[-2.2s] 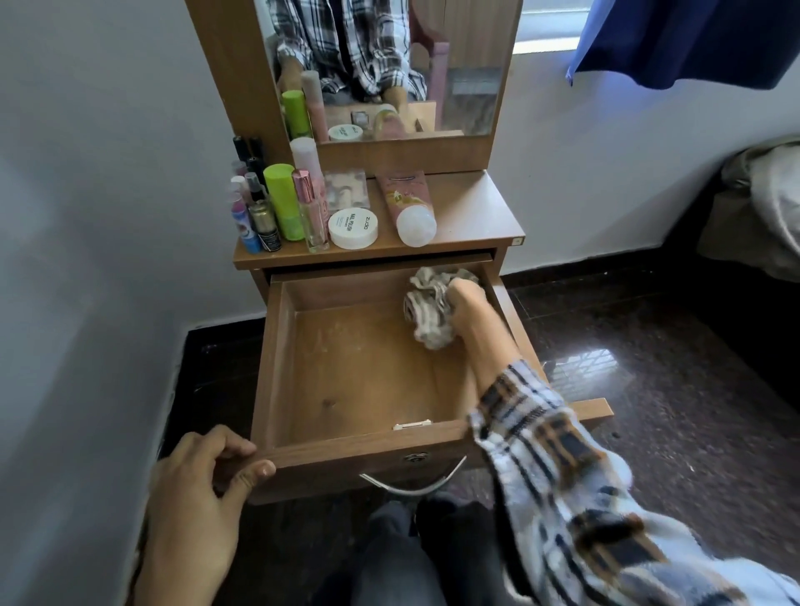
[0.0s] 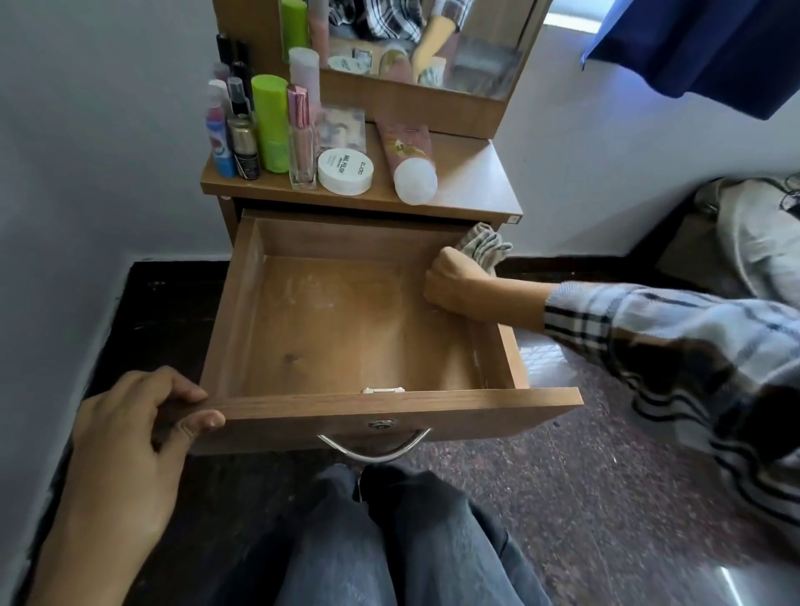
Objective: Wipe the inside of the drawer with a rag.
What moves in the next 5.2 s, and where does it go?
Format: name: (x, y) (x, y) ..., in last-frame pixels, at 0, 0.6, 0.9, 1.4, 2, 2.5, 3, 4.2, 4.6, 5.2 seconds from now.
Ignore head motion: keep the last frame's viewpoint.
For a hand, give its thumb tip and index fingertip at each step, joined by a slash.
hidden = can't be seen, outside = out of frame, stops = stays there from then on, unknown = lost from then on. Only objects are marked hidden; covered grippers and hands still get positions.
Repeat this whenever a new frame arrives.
grey and white striped rag: hidden (487, 273) (507, 303) (501, 314) (501, 310) (516, 325) (415, 329) (400, 368) (326, 382) (350, 377)

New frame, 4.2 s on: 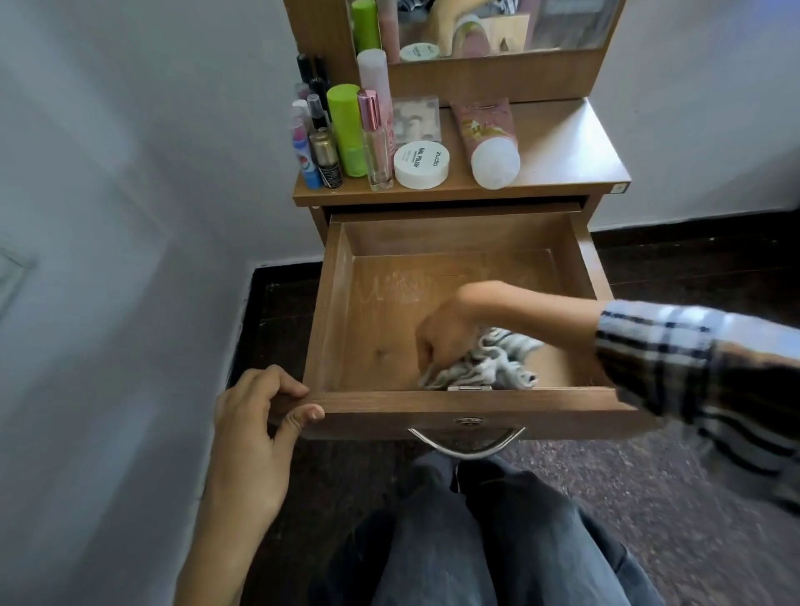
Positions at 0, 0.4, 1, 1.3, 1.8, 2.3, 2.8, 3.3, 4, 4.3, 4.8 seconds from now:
grey and white striped rag: (488, 362) (413, 375) (435, 372) (567, 363) (590, 364) (594, 364) (337, 350) (333, 346) (322, 358) (342, 333) (354, 299)
right hand: (416, 377)/(420, 378) (350, 375)/(359, 379) (385, 378)/(371, 376) (513, 381)/(508, 392) (539, 361)/(539, 365) (540, 368)/(531, 375) (348, 344)/(327, 344) (342, 347)/(345, 343) (332, 366)/(332, 351) (348, 333)/(346, 327) (355, 309)/(353, 304)

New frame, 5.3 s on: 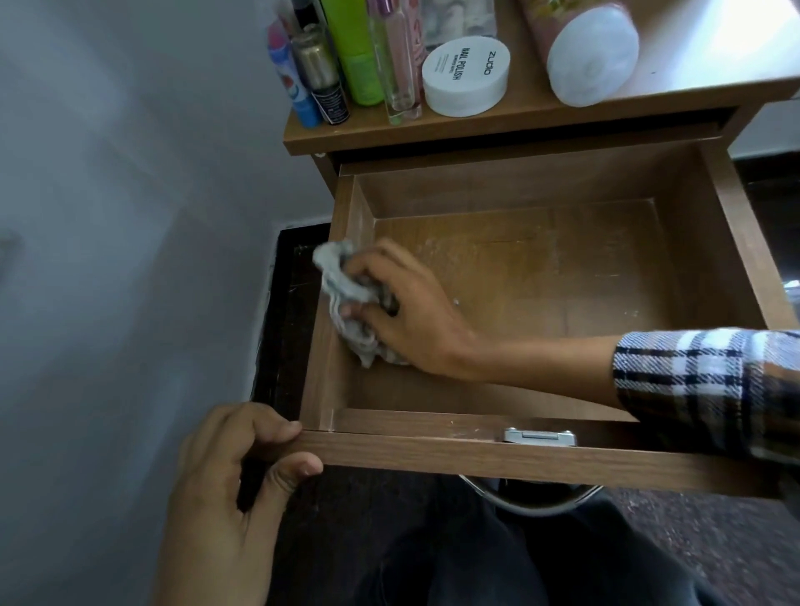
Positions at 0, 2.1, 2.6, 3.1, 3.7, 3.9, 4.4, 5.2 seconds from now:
grey and white striped rag: (356, 306) (399, 268) (460, 251) (571, 265) (496, 261) (433, 260) (509, 262) (490, 254)
right hand: (348, 304)/(342, 280) (387, 202)/(360, 178) (378, 239)/(382, 224) (513, 218)/(518, 227) (445, 226)/(453, 230) (367, 234)/(379, 228) (427, 222)/(429, 219) (410, 233)/(401, 221)

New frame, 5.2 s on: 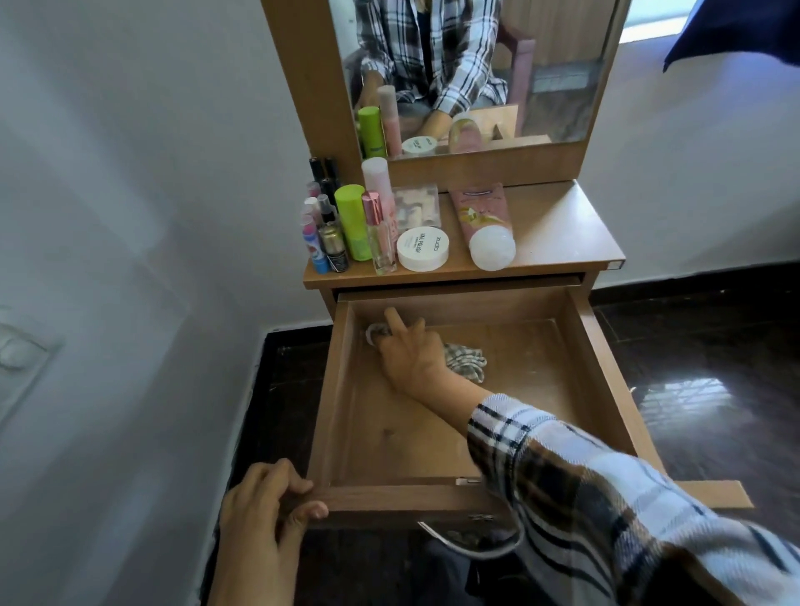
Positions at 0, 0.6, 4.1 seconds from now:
grey and white striped rag: (448, 357) (519, 378) (534, 375)
right hand: (388, 342)/(381, 332) (497, 349)/(498, 320) (530, 327)/(538, 314)

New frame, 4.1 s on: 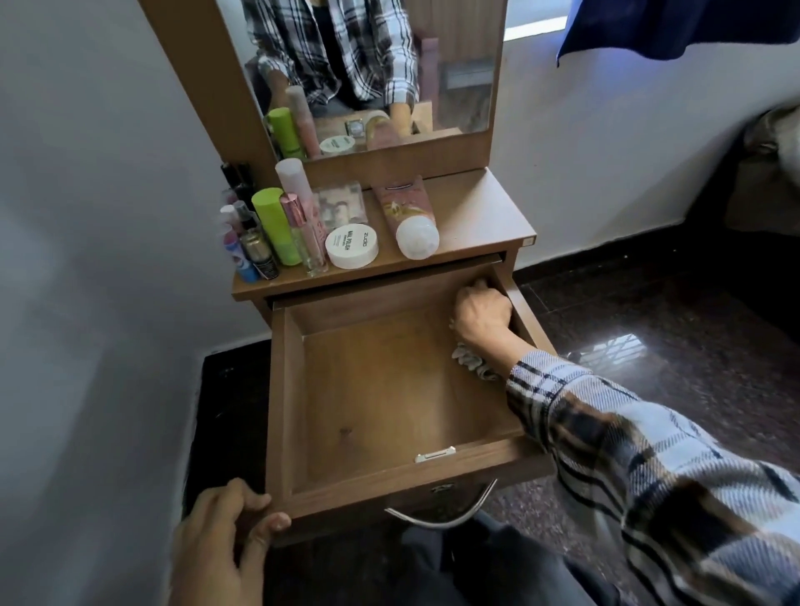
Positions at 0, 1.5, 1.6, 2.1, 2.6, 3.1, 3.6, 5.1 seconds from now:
grey and white striped rag: (474, 352) (358, 378) (349, 407) (424, 416) (352, 439) (478, 396) (423, 437) (423, 333)
left hand: (278, 525)/(268, 522) (277, 501)/(262, 500) (290, 504)/(265, 495) (287, 493)/(271, 492) (298, 500)/(268, 496) (284, 517)/(275, 500) (282, 515)/(275, 494) (287, 524)/(283, 506)
right hand: (464, 308)/(470, 295) (339, 400)/(316, 406) (323, 439)/(301, 441) (411, 458)/(392, 478) (333, 461)/(309, 482) (469, 410)/(440, 421) (425, 438)/(385, 451) (411, 340)/(412, 332)

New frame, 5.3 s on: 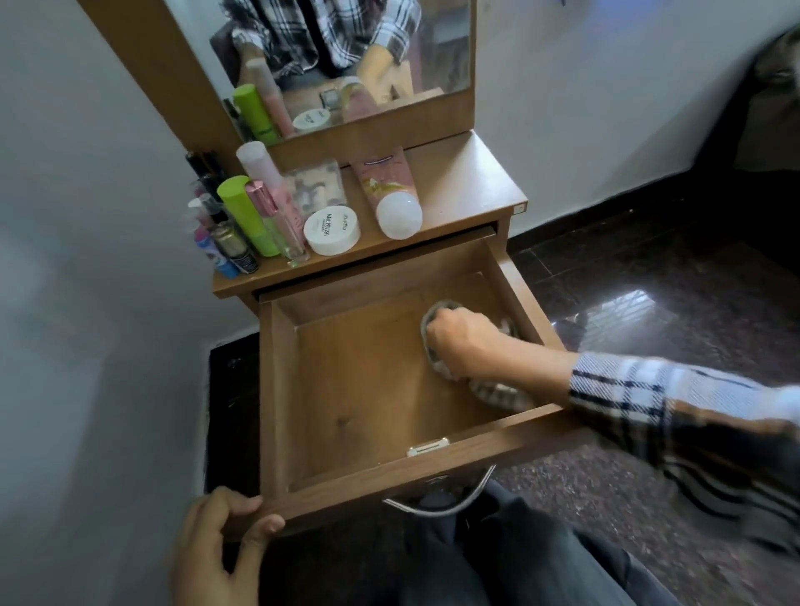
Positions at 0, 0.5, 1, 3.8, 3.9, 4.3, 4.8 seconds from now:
grey and white striped rag: (469, 360) (397, 349) (436, 355) hidden hidden hidden (438, 312)
right hand: (442, 345)/(434, 343) (341, 336)/(341, 313) (435, 335)/(405, 334) unknown

